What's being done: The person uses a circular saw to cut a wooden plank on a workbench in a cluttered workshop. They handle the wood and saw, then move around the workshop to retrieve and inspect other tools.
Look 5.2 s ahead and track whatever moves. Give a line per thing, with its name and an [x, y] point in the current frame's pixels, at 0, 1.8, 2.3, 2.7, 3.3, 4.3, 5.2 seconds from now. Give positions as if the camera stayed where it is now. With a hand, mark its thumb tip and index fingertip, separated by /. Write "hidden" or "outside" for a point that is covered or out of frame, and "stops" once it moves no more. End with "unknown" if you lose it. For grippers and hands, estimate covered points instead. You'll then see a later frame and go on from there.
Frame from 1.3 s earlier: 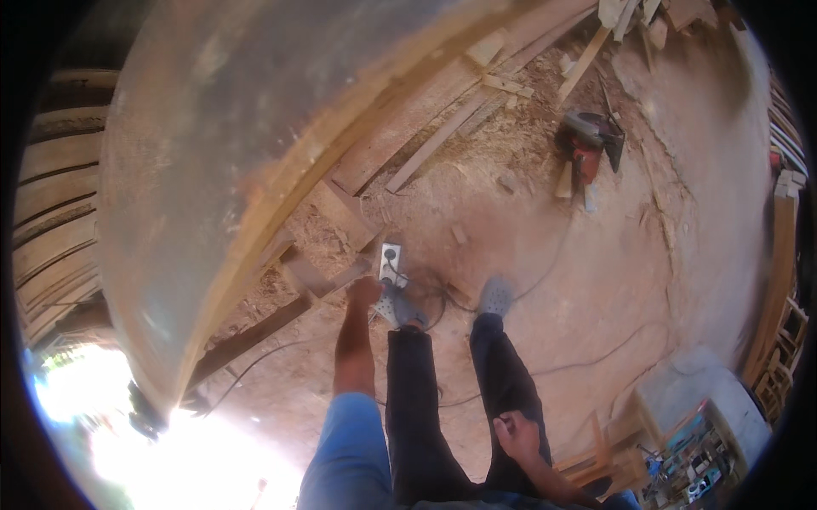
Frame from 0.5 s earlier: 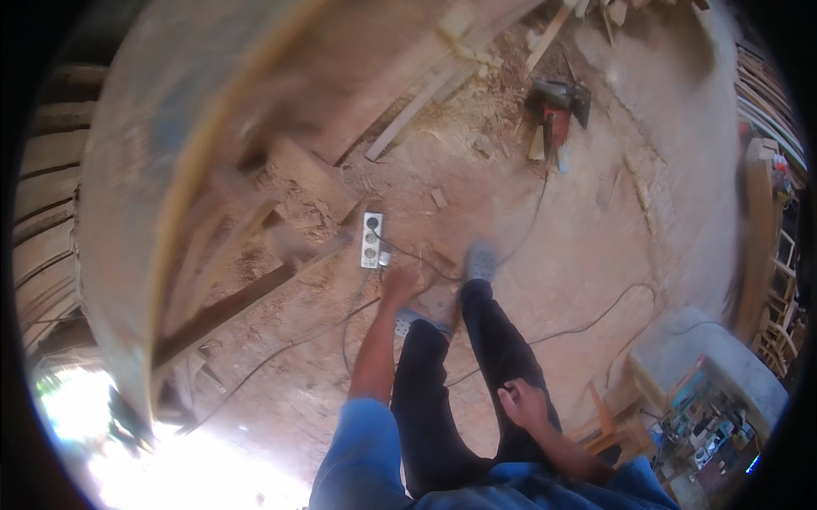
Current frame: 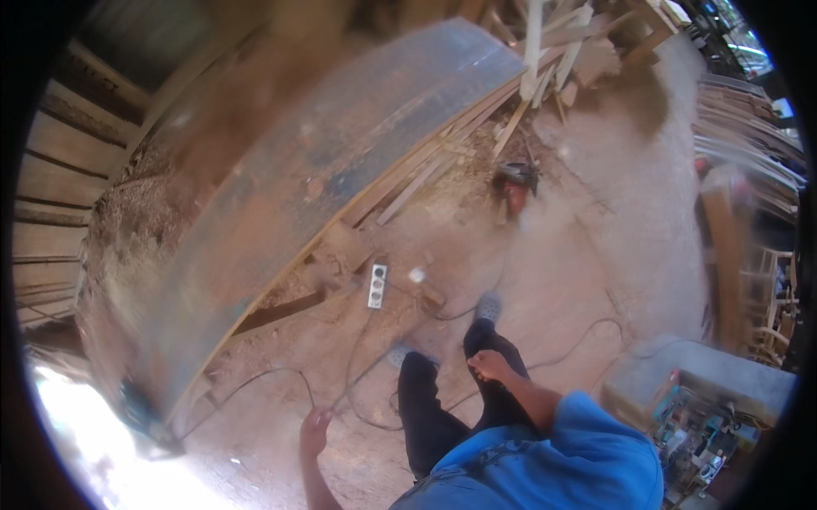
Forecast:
red and grey circular saw: [514, 186] [667, 241] [716, 256] [730, 236] hidden [722, 112] [693, 6]
white power strip: [378, 286] [375, 290] [521, 324] [537, 271] hidden hidden [640, 102]
black power cord with white plug: [328, 409] [387, 410] hidden hidden hidden hidden hidden
left hand: [330, 415]/[330, 411] [582, 271]/[597, 264] [570, 310]/[581, 306] [639, 155]/[645, 161] [648, 86]/[652, 90] [664, 67]/[663, 68] [674, 65]/[675, 70]
right hand: [472, 361]/[476, 364] [669, 228]/[668, 231] [707, 242]/[708, 250] [718, 234]/[721, 243] [717, 191]/[720, 196] [717, 114]/[719, 117] [693, 8]/[693, 10]

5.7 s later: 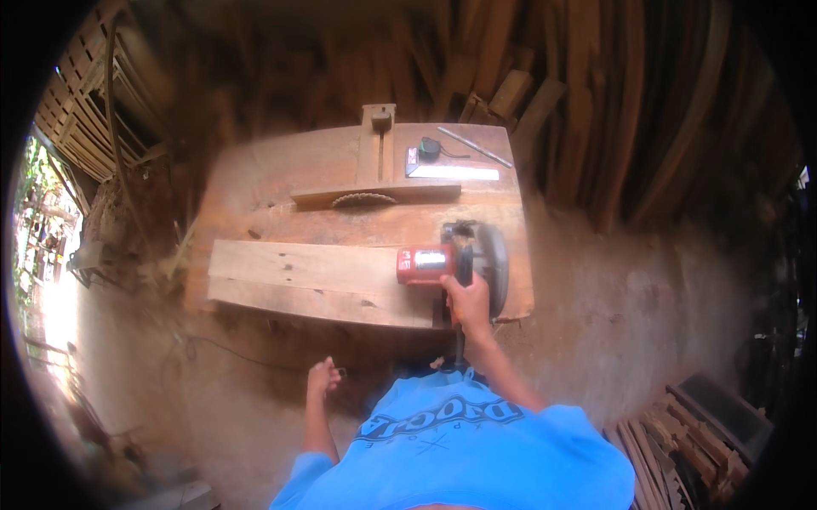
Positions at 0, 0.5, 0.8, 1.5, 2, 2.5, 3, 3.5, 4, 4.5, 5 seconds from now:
left hand: [331, 358]/[335, 366] [407, 288]/[417, 288] [443, 272]/[442, 271] [433, 271]/[433, 285] [443, 274]/[439, 285] [455, 277]/[451, 290] [456, 276]/[452, 289] [453, 276]/[450, 289] [452, 265]/[445, 272] stops
right hand: [445, 276]/[449, 280] [503, 318]/[497, 323] [492, 321]/[478, 326] [456, 335]/[434, 344] [463, 333]/[446, 349] [462, 331]/[461, 348] [474, 328]/[457, 335] [479, 322]/[475, 337] [465, 326]/[464, 338] [484, 322]/[479, 328] [472, 321]/[458, 330]

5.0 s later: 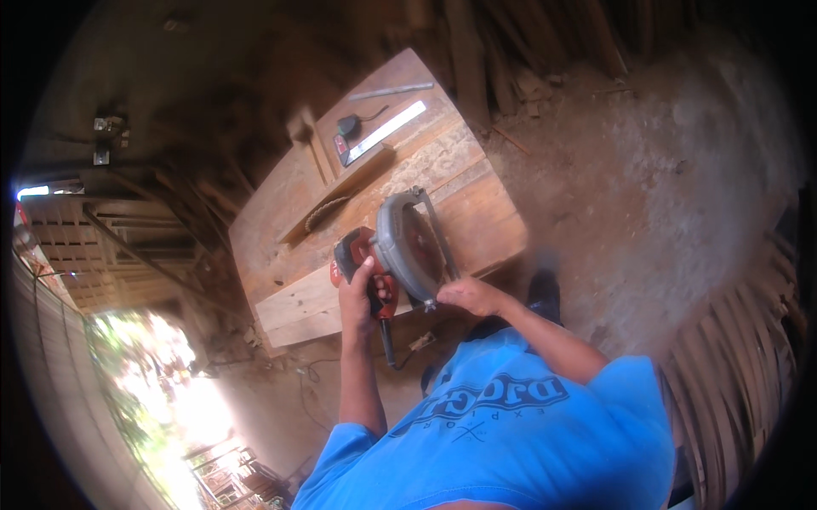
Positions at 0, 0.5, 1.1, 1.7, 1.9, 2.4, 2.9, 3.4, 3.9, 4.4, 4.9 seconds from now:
red and grey circular saw: [398, 252] [395, 261] [393, 267] [393, 268] [390, 266] [381, 268] [380, 268] [379, 268] [380, 267] [376, 268] [369, 269]
left hand: [368, 259]/[375, 264] [369, 311]/[349, 308] [431, 328]/[413, 328] [409, 329]/[424, 333] [415, 329]/[413, 336] [406, 335]/[399, 343] [405, 332]/[398, 338] [408, 328]/[403, 335] [392, 334]/[405, 341] [384, 339]/[396, 342] [378, 336]/[389, 343]
right hand: [438, 296]/[438, 304] [429, 313]/[433, 318] [430, 316]/[430, 322] [430, 317]/[428, 323] [427, 318]/[425, 323] [416, 322]/[412, 328] [412, 323]/[410, 330] [413, 328]/[408, 332] [418, 321]/[412, 328] [411, 324]/[415, 329] [399, 330]/[406, 332]

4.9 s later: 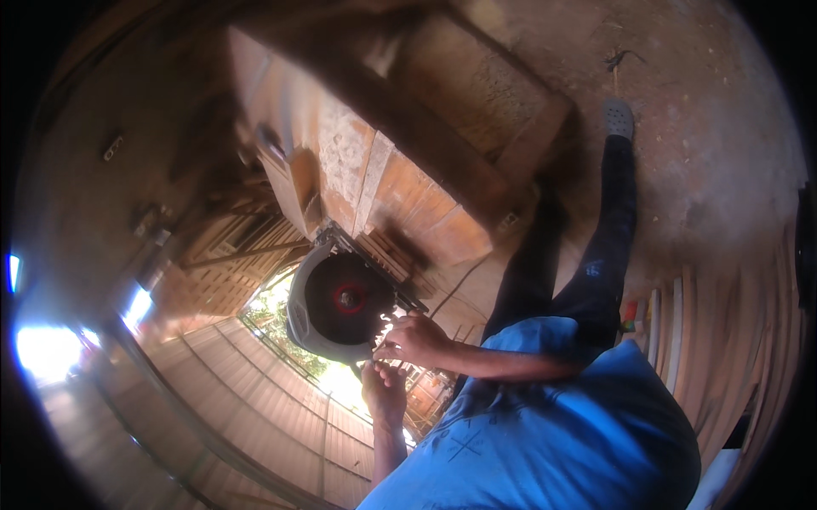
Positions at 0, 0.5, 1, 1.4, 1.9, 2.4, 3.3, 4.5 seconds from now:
left hand: [369, 362]/[378, 366] [376, 366]/[374, 368] [362, 367]/[375, 366] [361, 367]/[375, 365] [365, 368]/[373, 368] [365, 369]/[372, 372] [358, 367]/[370, 370] [353, 370]/[369, 370]

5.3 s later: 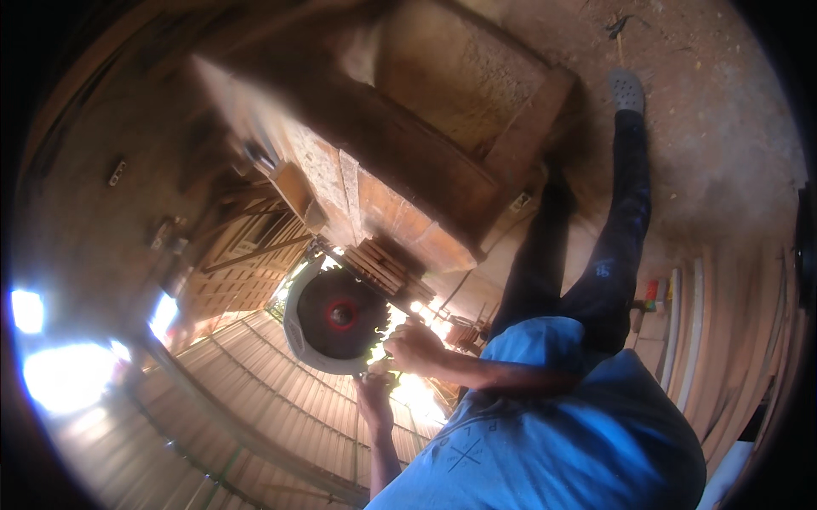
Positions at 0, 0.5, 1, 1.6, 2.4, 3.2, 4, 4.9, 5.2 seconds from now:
red and grey circular saw: [338, 315] [339, 315] [339, 316] [341, 318] [345, 307] [331, 333] [339, 323] [328, 341] [335, 322]
left hand: [381, 373]/[385, 375] [371, 374]/[375, 377] [359, 376]/[376, 375] [371, 375]/[385, 379] [331, 380]/[332, 371] [300, 335]/[302, 323] [297, 337]/[301, 327] [297, 342]/[296, 323] [303, 344]/[296, 318]
right hand: [373, 371]/[399, 355] [374, 373]/[399, 355] [373, 372]/[399, 356] [403, 366]/[411, 350] [415, 353]/[423, 339] [388, 361]/[396, 368] [404, 336]/[419, 338] [377, 350]/[400, 336] [356, 336]/[366, 328]

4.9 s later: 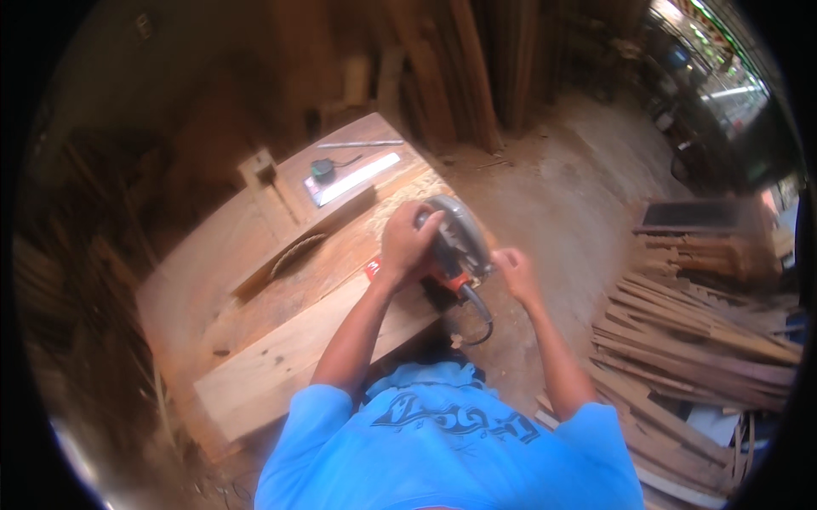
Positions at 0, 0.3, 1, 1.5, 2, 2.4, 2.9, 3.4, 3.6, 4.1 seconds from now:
red and grey circular saw: [443, 246] [440, 245] [382, 265] [386, 290] [359, 304] [363, 313] [373, 318] stops
left hand: [440, 214]/[429, 213] [442, 221]/[424, 214] [354, 270]/[334, 253] [338, 323]/[354, 320] [332, 345]/[332, 341] [284, 290]/[294, 288] [312, 262]/[315, 261] [308, 267]/[314, 266] [306, 271]/[312, 272] [316, 260]/[322, 266]
right hand: [490, 253]/[492, 259] [469, 249]/[476, 245] [409, 286]/[420, 258] [417, 359]/[412, 331] [465, 274]/[457, 293] [451, 283]/[450, 302] [459, 295]/[471, 305] stops

